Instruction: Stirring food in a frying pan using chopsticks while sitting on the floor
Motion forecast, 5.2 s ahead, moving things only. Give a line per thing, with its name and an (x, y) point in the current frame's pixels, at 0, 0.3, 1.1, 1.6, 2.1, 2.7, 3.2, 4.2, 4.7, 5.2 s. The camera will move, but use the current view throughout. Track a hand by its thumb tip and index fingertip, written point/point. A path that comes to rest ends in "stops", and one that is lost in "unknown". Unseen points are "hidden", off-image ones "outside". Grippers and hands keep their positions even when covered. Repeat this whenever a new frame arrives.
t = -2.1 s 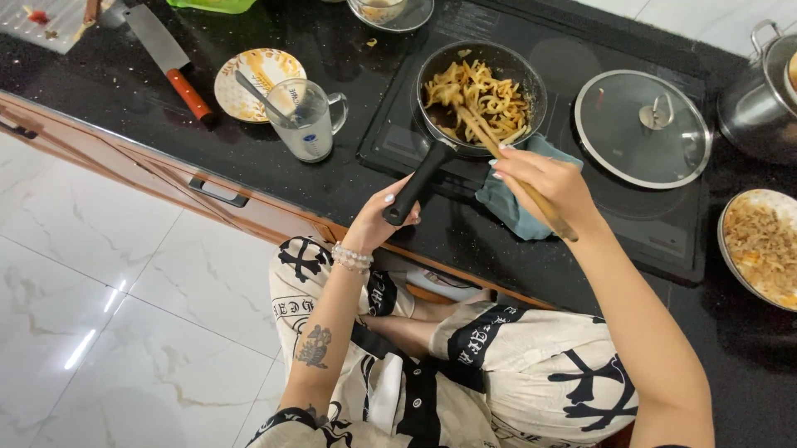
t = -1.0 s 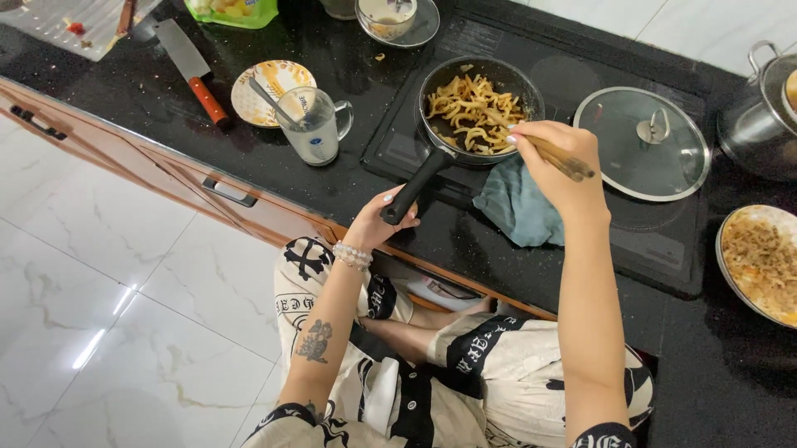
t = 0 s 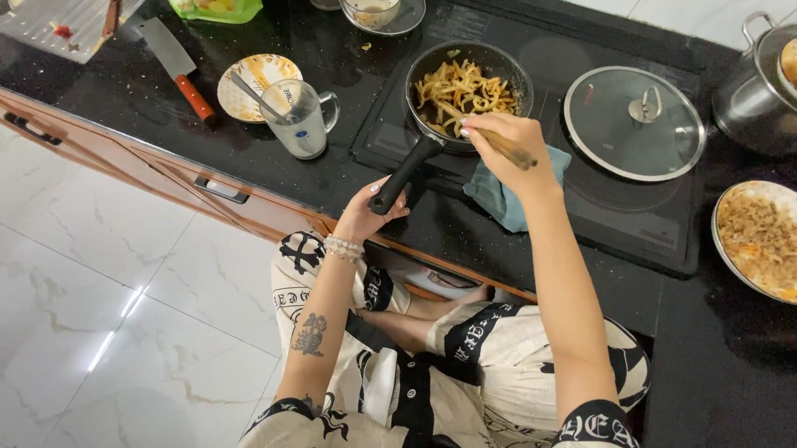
pair of wooden chopsticks: (489, 137) (521, 119) (500, 133) (536, 110) (505, 126) (495, 126) (518, 119) (503, 123) (513, 125) (505, 123)
right hand: (472, 126)/(464, 122) (502, 110)/(497, 106) (478, 123)/(472, 123) (520, 102)/(513, 100) (487, 121)/(480, 121) (478, 120)/(474, 118) (505, 110)/(501, 109) (488, 118)/(484, 118) stops

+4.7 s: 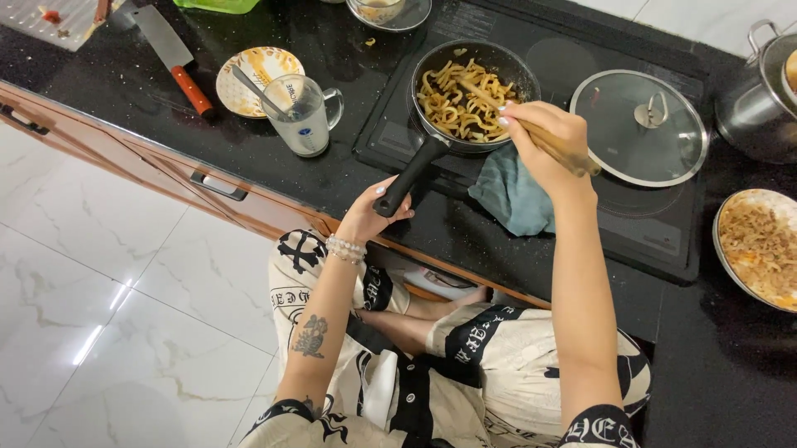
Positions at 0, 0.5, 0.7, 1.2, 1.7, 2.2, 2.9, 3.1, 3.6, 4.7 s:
pair of wooden chopsticks: (526, 127) (514, 124) (549, 112) (542, 117) (518, 129) (538, 117) (514, 130) (502, 135) (536, 125) (527, 129)
right hand: (503, 115)/(497, 116) (501, 117)/(495, 115) (534, 103)/(527, 103) (529, 110)/(525, 108) (504, 120)/(499, 120) (524, 108)/(519, 108) (497, 120)/(492, 120) (489, 126)/(483, 126) (518, 111)/(512, 111) (510, 120)/(503, 120)

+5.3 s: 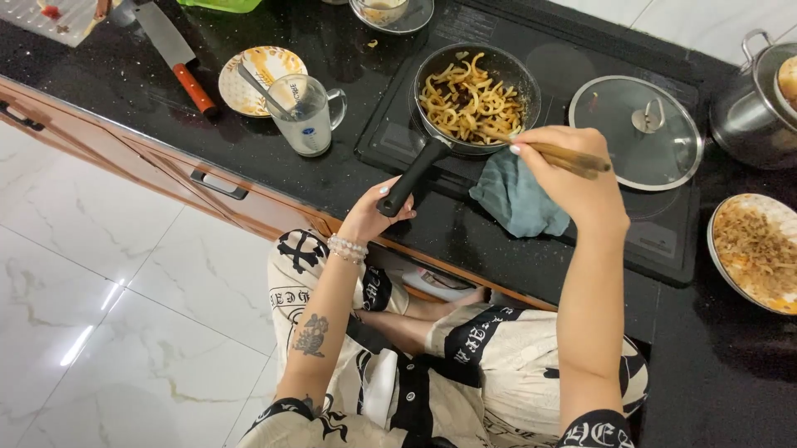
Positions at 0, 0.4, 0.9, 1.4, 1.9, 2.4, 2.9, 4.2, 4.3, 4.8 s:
pair of wooden chopsticks: (548, 151) (538, 130) (553, 155) (550, 122) (532, 146) (486, 148) (512, 136) (507, 146) (510, 149) (502, 146)
right hand: (530, 144)/(514, 143) (522, 117)/(515, 117) (535, 145)/(523, 142) (537, 111)/(530, 109) (515, 135)/(504, 137) (473, 139)/(464, 136) (499, 126)/(492, 125) (496, 135)/(485, 134) (495, 137)/(484, 136) (489, 135)/(479, 134)

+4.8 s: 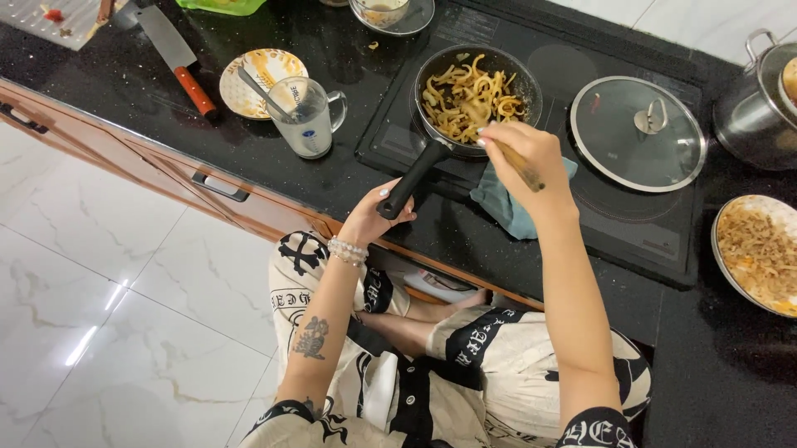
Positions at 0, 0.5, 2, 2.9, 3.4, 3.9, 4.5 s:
pair of wooden chopsticks: (502, 147) (510, 149) (510, 135) (522, 135) (506, 134) (493, 144) (521, 124)
right hand: (488, 137)/(479, 136) (494, 138)/(484, 137) (499, 126)/(492, 128) (502, 119)/(497, 118) (495, 124)/(489, 125) (474, 132)/(469, 132) (508, 113)/(503, 112)

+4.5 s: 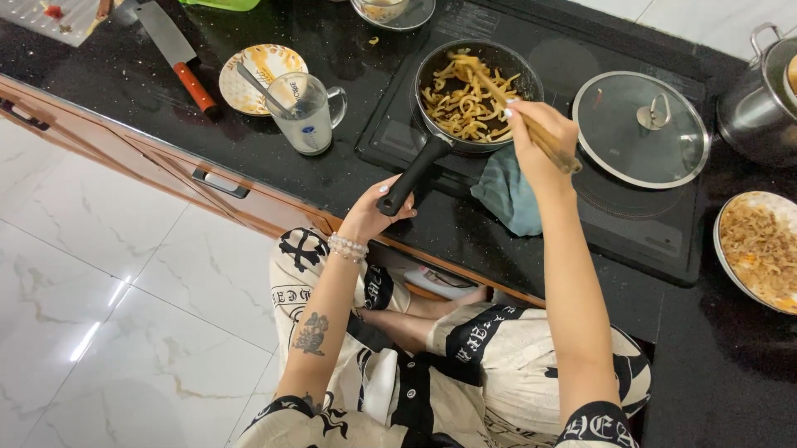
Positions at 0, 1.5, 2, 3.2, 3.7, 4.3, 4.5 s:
pair of wooden chopsticks: (523, 119) (509, 131) (521, 128) (531, 124) (530, 124) (529, 123) (538, 120)
left hand: (388, 185)/(414, 167) (388, 188)/(414, 169) (389, 188)/(415, 169) outside outside unknown
right hand: (510, 108)/(504, 107) (494, 121)/(489, 119) (511, 115)/(507, 115) (516, 116)/(515, 107) (516, 118)/(513, 109) (516, 115)/(514, 108) (523, 112)/(522, 103)

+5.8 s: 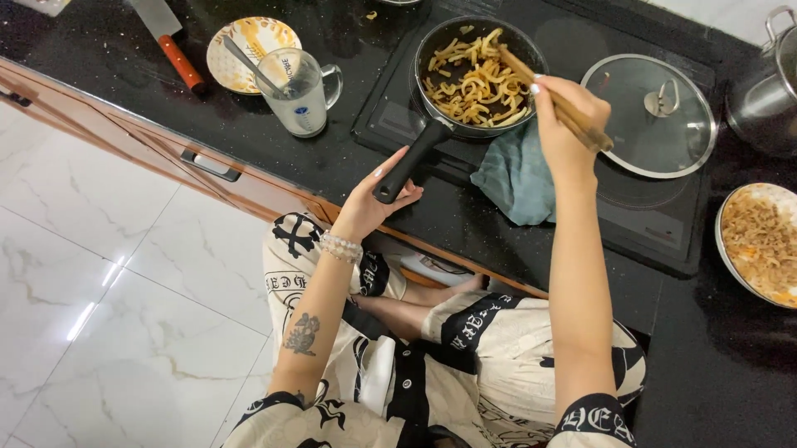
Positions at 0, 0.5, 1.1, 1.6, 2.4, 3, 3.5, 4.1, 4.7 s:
pair of wooden chopsticks: (553, 100) (522, 116) (496, 130) (564, 98) (534, 120) (518, 109) (512, 122) (493, 123) (517, 117)
left hand: (383, 168)/(405, 148) (385, 163)/(408, 171) (384, 165)/(404, 178) (384, 166)/(404, 176) (382, 165)/(403, 182) stops
right hand: (540, 86)/(534, 82) (506, 102)/(502, 102) (483, 118)/(475, 117) (550, 86)/(544, 78) (512, 109)/(507, 105) (505, 99)/(502, 97) (489, 110)/(485, 110) (481, 116)/(476, 113) (501, 106)/(497, 102)

